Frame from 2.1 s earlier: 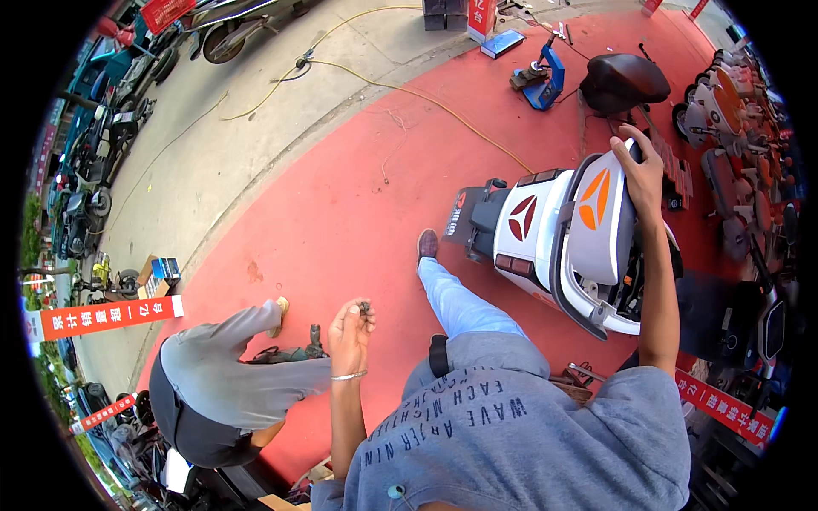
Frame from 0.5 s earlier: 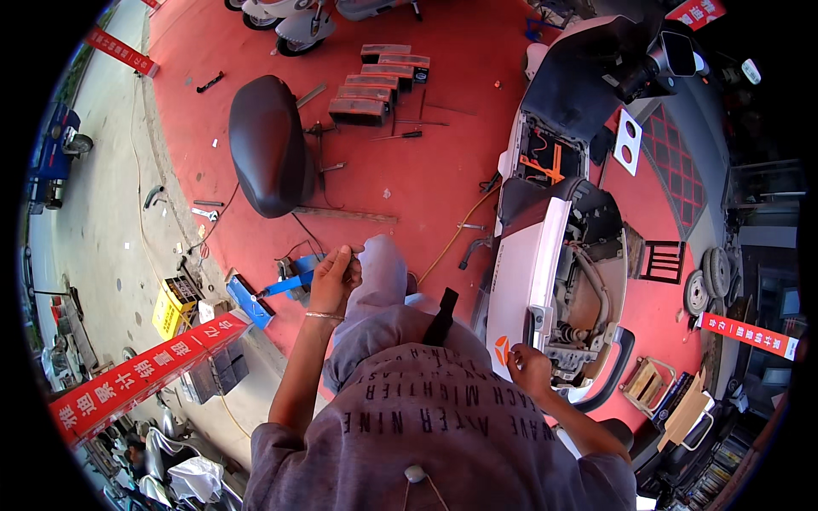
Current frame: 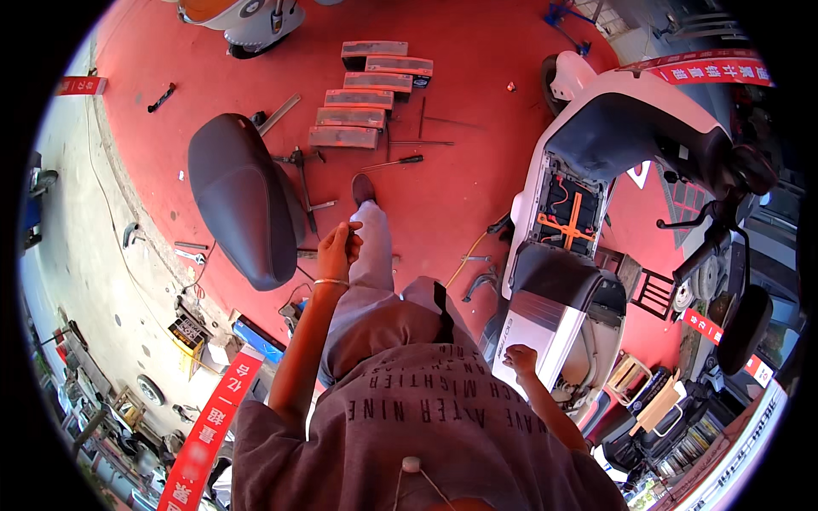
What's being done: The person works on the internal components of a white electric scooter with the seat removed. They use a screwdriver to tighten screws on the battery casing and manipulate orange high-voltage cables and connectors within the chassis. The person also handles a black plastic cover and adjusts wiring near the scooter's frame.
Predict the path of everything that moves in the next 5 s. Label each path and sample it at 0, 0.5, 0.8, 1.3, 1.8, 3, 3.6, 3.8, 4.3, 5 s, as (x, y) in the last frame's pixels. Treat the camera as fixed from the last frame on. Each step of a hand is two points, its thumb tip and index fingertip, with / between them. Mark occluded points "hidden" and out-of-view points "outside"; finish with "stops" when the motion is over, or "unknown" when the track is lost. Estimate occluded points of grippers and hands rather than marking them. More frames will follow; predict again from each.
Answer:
T-handle socket wrench: (441, 123) (441, 123) (441, 123) (453, 129) (457, 184) (566, 405) (603, 372) (608, 372) (577, 362) (552, 320)
left hand: (344, 223)/(358, 226) (373, 181)/(384, 184) (386, 185)/(397, 188) (381, 172)/(391, 175) (360, 130)/(367, 136) (600, 324)/(596, 328) (628, 307)/(621, 310) (627, 307)/(620, 311) (575, 297)/(571, 305) (536, 287)/(533, 285)
right hand: (507, 350)/(506, 351) (454, 156)/(453, 158) (421, 132)/(425, 134) (440, 132)/(443, 137) (486, 202)/(478, 211) (551, 455)/(544, 447) (581, 426)/(576, 417) (594, 422)/(588, 415) (584, 399)/(579, 398) (572, 336)/(572, 334)

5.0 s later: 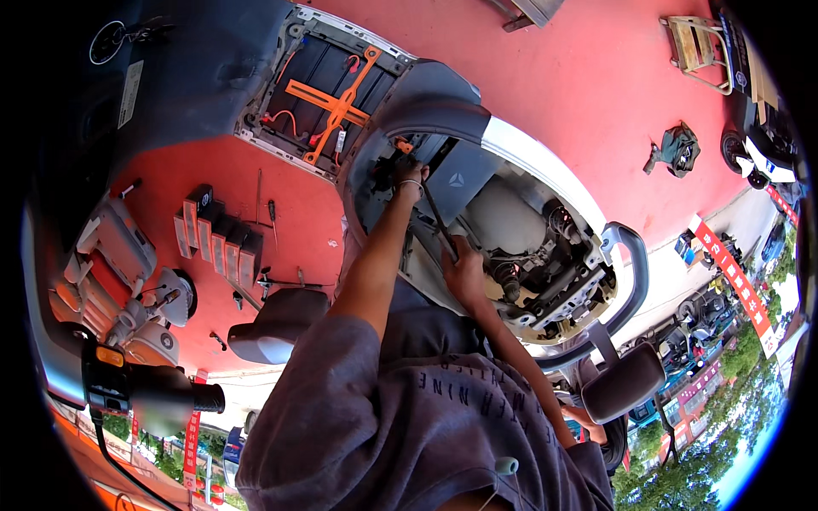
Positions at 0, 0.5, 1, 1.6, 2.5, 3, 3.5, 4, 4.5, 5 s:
T-handle socket wrench: (437, 217) (437, 207) (435, 208) (430, 196) (425, 188) (433, 168) (422, 168) (423, 158) (442, 182) (446, 170)
left hand: (419, 161)/(418, 161) (417, 158)/(414, 153) (419, 160)/(416, 152) (405, 154)/(397, 147) (413, 152)/(401, 146) (422, 168)/(420, 159) (426, 186)/(434, 166) (437, 163)/(435, 154) (453, 169)/(450, 162) (437, 169)/(435, 162)
right hand: (446, 250)/(450, 242) (449, 239)/(452, 234) (446, 238)/(447, 235) (443, 235)/(445, 235) (434, 220)/(436, 217) (438, 176)/(441, 192) (428, 170)/(422, 176) (440, 133)/(436, 130) (438, 195)/(445, 178) (434, 155)/(434, 166)

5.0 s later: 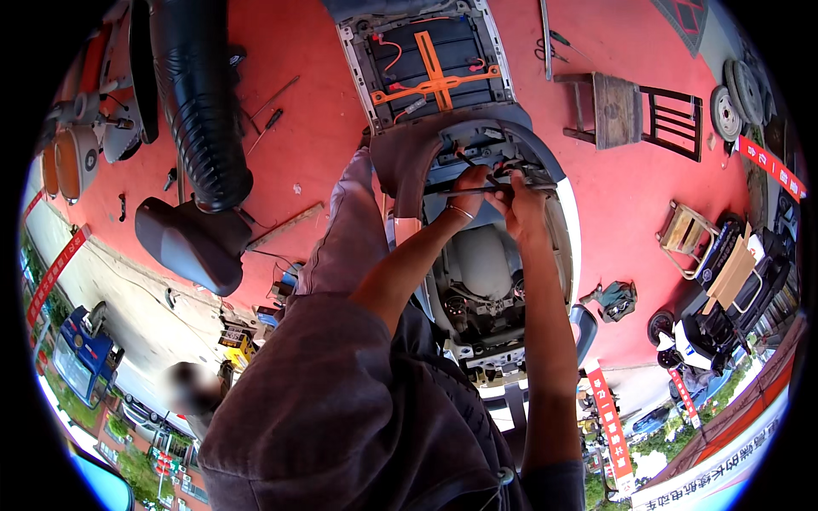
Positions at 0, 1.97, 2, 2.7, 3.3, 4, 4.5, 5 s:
T-handle socket wrench: (501, 188) (493, 171) (500, 169) (500, 181) (477, 194) (485, 178) (492, 172) (485, 175)
right hand: (516, 170)/(506, 177) (492, 173)/(504, 181) (490, 173)/(502, 186) (496, 180)/(511, 181) (493, 188)/(494, 182) (475, 167)/(486, 168) (491, 168)/(500, 182) (499, 168)/(502, 169)

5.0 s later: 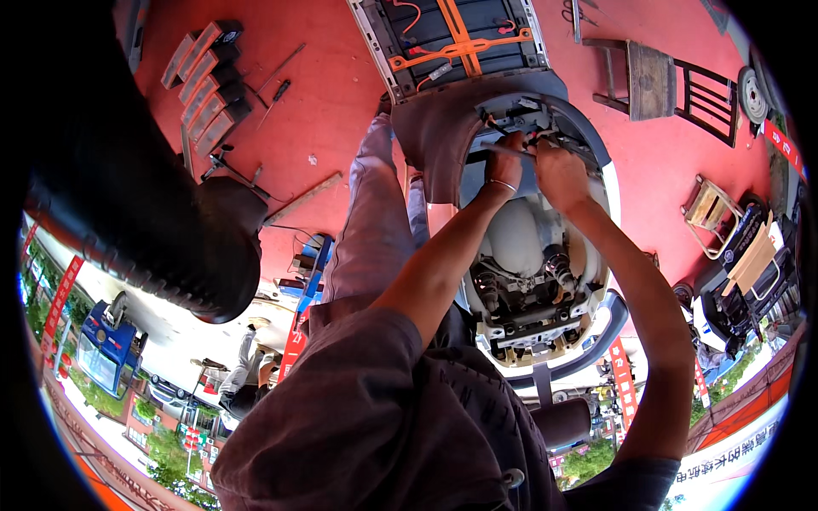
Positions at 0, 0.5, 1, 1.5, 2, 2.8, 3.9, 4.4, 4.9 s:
T-handle socket wrench: (521, 152) (537, 161) (526, 165) (512, 164) (522, 138) (484, 139) (524, 154) (513, 135) (512, 148)
left hand: (518, 147)/(521, 141) (514, 148)/(520, 143) (506, 153)/(506, 145) (510, 159)/(507, 149) (529, 160)/(527, 143) (483, 134)/(495, 137) (519, 170)/(504, 165) (508, 120)/(502, 115) (495, 165)/(504, 157)
right hand: (539, 147)/(543, 149) (545, 177)/(559, 163) (551, 185)/(572, 172) (525, 183)/(527, 187) (533, 177)/(529, 167) (508, 165)/(508, 158) (543, 156)/(542, 166) (513, 152)/(519, 150) (535, 161)/(534, 159)

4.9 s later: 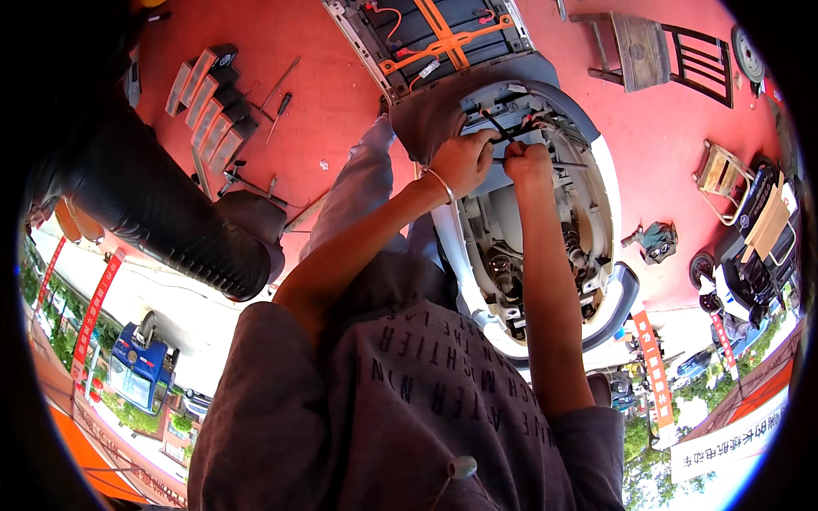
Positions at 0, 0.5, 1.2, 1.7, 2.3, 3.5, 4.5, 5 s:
T-handle socket wrench: (504, 135) (506, 137) (493, 134) (509, 116) (529, 113) (536, 106) (548, 134) (547, 131)
left hand: (487, 153)/(495, 146) (489, 152)/(480, 146) (493, 136)/(511, 144) (496, 121)/(503, 131) (513, 101)/(517, 107) (521, 85)/(527, 83) (508, 99)/(518, 94) (509, 96)/(517, 93)
right hand: (530, 145)/(528, 143) (527, 156)/(531, 147) (512, 159)/(511, 157) (487, 116)/(486, 124) (528, 138)/(543, 140) (518, 133)/(543, 147) (532, 151)/(556, 150) (527, 153)/(548, 139)

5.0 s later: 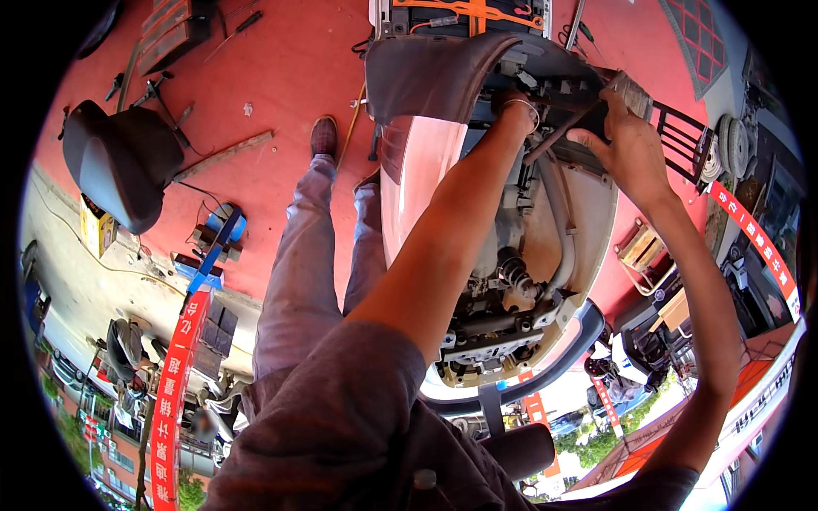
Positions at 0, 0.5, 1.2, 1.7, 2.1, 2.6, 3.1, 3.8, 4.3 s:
T-handle socket wrench: (562, 125) (573, 110) (563, 109) (554, 114) (562, 120) (555, 128) (560, 121) (539, 135) (538, 101)
left hand: (512, 89)/(524, 88) (537, 92)/(545, 93) (542, 105)/(543, 100) (527, 96)/(536, 97) (530, 102)/(531, 101) (530, 105)/(535, 103) (528, 99)/(530, 95) (510, 94)/(524, 98) (593, 97)/(534, 84)
right hand: (575, 116)/(597, 115) (581, 112)/(601, 126) (596, 119)/(588, 112) (553, 114)/(550, 122) (590, 103)/(592, 101) (572, 141)/(572, 135) (586, 91)/(587, 95) (542, 84)/(540, 88) (590, 75)/(557, 77)

